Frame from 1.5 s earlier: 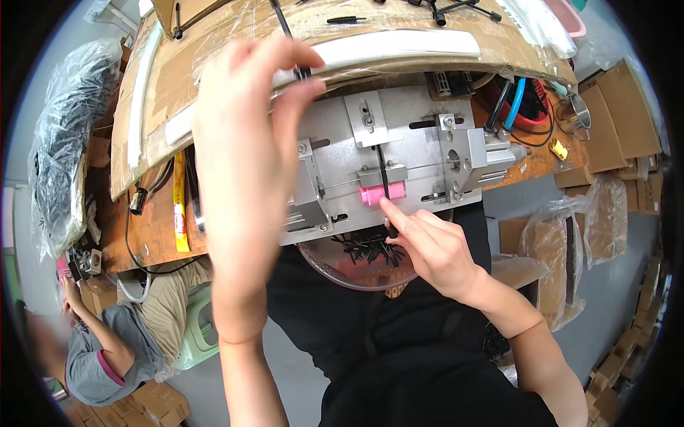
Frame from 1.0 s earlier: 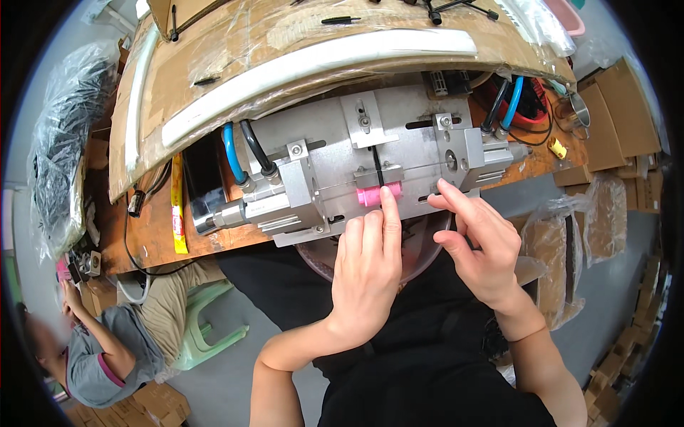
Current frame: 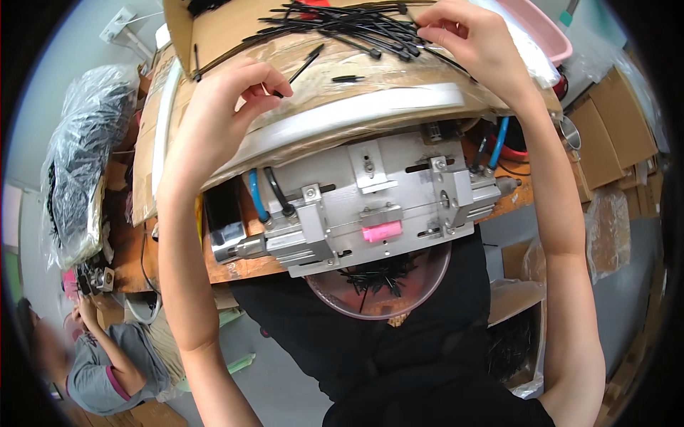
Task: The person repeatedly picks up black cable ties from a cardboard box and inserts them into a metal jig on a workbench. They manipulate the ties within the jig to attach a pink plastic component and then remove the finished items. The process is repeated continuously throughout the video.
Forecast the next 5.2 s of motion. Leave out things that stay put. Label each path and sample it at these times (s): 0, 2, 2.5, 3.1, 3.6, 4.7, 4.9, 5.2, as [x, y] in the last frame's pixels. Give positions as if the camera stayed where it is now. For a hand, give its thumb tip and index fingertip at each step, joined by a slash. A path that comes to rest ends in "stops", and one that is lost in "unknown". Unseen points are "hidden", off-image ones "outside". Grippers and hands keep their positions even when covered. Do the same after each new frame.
black plastic wand: [299, 70] [383, 212] [376, 207] hidden hidden hidden hidden hidden
black plastic wand: hidden [333, 86] [333, 86] [331, 94] [323, 146] [405, 254] [388, 225] [382, 209]
small black brush tip: [346, 79] [379, 194] [374, 196] hidden hidden hidden hidden hidden
small black brush tip: hidden hidden hidden [269, 65] [356, 122] [382, 198] [385, 206] [377, 194]
left hand: [272, 103]/[281, 92] [386, 272]/[384, 222] [390, 250]/[387, 199] [330, 118]/[327, 110] [339, 216]/[325, 150] [405, 301]/[404, 256] [398, 284]/[393, 238] [386, 266]/[383, 217]
right hand: [425, 38]/[422, 31] [435, 190]/[418, 181] [406, 95]/[400, 92] [299, 60]/[295, 54] [354, 107]/[345, 108] [405, 244]/[408, 240] [408, 218]/[400, 207] [447, 214]/[438, 204]

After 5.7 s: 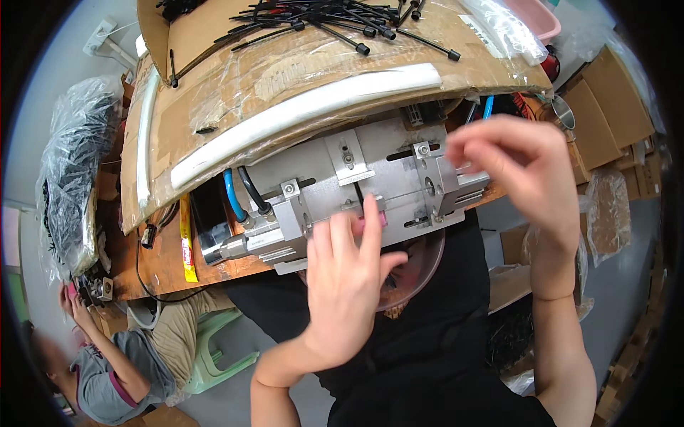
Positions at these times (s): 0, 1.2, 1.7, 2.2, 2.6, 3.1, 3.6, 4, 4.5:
black plastic wand: hidden [237, 173] [384, 190] [402, 250] [393, 251] [400, 253] [364, 210] [364, 204] [361, 202]
small black brush tip: [205, 130] hidden [389, 153] [410, 207] [399, 203] [402, 221] [358, 187] stops
left hand: [382, 250]/[373, 190] [279, 224]/[223, 182] [371, 251]/[380, 206] [391, 313]/[398, 262] [385, 313]/[389, 265] [390, 320]/[393, 269] [376, 267]/[369, 221] [373, 260]/[367, 211] [379, 261]/[369, 210]
right hand: [461, 145]/[451, 134] [242, 118]/[229, 102] [390, 123]/[384, 128] [401, 186]/[407, 174] [390, 169]/[395, 170] [394, 203]/[403, 196] [411, 181]/[396, 176] [443, 190]/[430, 188] [424, 258]/[420, 256]

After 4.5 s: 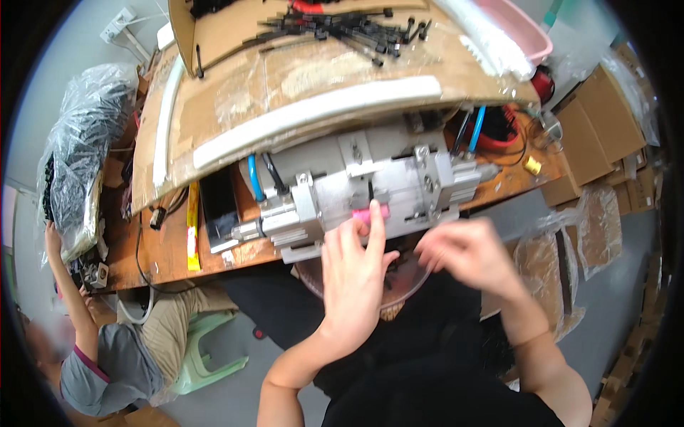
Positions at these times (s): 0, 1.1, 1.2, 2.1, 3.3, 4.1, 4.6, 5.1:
black plastic wand: hidden [300, 52] [311, 42] [296, 62] [377, 202] [379, 211] hidden hidden
black plastic wand: hidden hidden hidden [387, 13] hidden [398, 202] [376, 207] [368, 201]
left hand: [384, 251]/[380, 200] [270, 73]/[300, 47] [286, 64]/[302, 44] [275, 89]/[283, 75] [381, 254]/[377, 215] [378, 268]/[369, 214] [362, 277]/[350, 226] [272, 119]/[274, 104]
right hand: [425, 249]/[421, 249] [393, 318]/[386, 310] [438, 252]/[430, 247] [376, 11]/[385, 19] outside [405, 252]/[406, 211] [387, 254]/[380, 214] [369, 102]/[356, 85]

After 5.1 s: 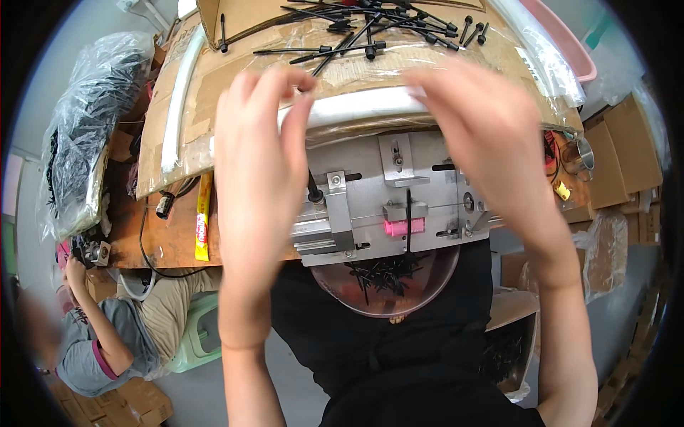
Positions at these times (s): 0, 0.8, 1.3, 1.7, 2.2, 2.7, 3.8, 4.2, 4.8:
black plastic wand: [332, 54] [346, 143] [407, 209] [410, 204] hidden hidden hidden hidden hidden
black plastic wand: hidden hidden hidden [455, 213] [407, 216] hidden hidden hidden hidden
black plastic wand: [292, 50] [292, 50] [292, 50] [292, 50] [307, 66] [405, 209] [408, 223] hidden hidden
black plastic wand: hidden hidden hidden hidden hidden hidden [294, 75] [287, 86] [408, 206]
black plastic wand: hidden hidden hidden hidden hidden hidden [376, 35] [418, 44] [567, 104]
left hand: [304, 111]/[308, 93] [335, 220]/[353, 167] [397, 269]/[408, 223] [400, 261]/[412, 206] [320, 85]/[304, 73] [398, 276]/[407, 222] [261, 117]/[279, 99] [259, 141]/[270, 119] [396, 270]/[408, 221]
right hand: [423, 107]/[412, 87] [413, 42]/[403, 19] [574, 66]/[549, 36] [446, 263]/[455, 222] [407, 272]/[407, 224] [444, 258]/[461, 207] [415, 28]/[409, 25] [453, 30]/[453, 25] [584, 166]/[568, 121]

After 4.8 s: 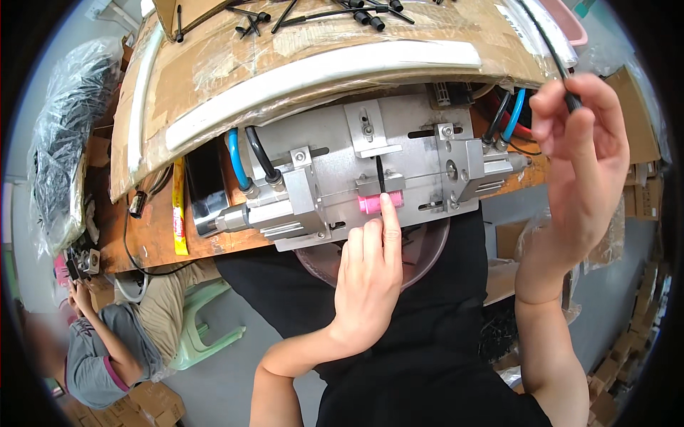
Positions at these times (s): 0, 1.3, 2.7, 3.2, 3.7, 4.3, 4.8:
black plastic wand: hidden hidden [236, 89] [273, 99] [379, 162] [394, 204] [378, 182]
small black brush tip: hidden hidden hidden [312, 21] [389, 116] [391, 180] [376, 165]
left hand: [376, 249]/[382, 194] [238, 38]/[252, 19] [238, 93]/[228, 85] [277, 159]/[269, 119] [351, 224]/[376, 182] [398, 264]/[398, 220] [387, 244]/[383, 194]
right hand: [579, 118]/[554, 68] outside [275, 9]/[268, 3] [307, 4]/outside [394, 83]/[391, 83] [431, 171]/[427, 146] [445, 148]/[439, 136]

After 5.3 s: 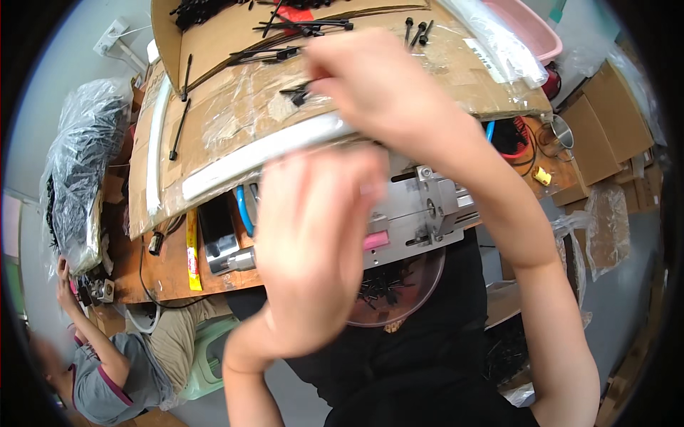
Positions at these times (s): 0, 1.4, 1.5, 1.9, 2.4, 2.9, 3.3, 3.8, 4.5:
black plastic wand: hidden [247, 120] [247, 120] [258, 124] [361, 227] [378, 242] [375, 238] [374, 222] hidden
small black brush tip: hidden hidden [452, 57] [473, 74] [387, 184] [380, 224] [373, 217] [370, 207] hidden
left hand: [373, 179]/[378, 151] [226, 150]/[236, 136] [232, 153]/[242, 141] [257, 130]/[250, 120] [353, 279]/[361, 242] [364, 303]/[381, 260] [369, 306]/[378, 257] [376, 282]/[376, 233] [261, 130]/[254, 122]
right hand: [325, 83]/[325, 77] [440, 44]/[436, 35] [449, 49]/[444, 40] [476, 74]/[468, 59] [397, 170]/[381, 169] [381, 208]/[374, 215] [398, 218]/[388, 210] [444, 218]/[432, 213] [288, 57]/[284, 52]

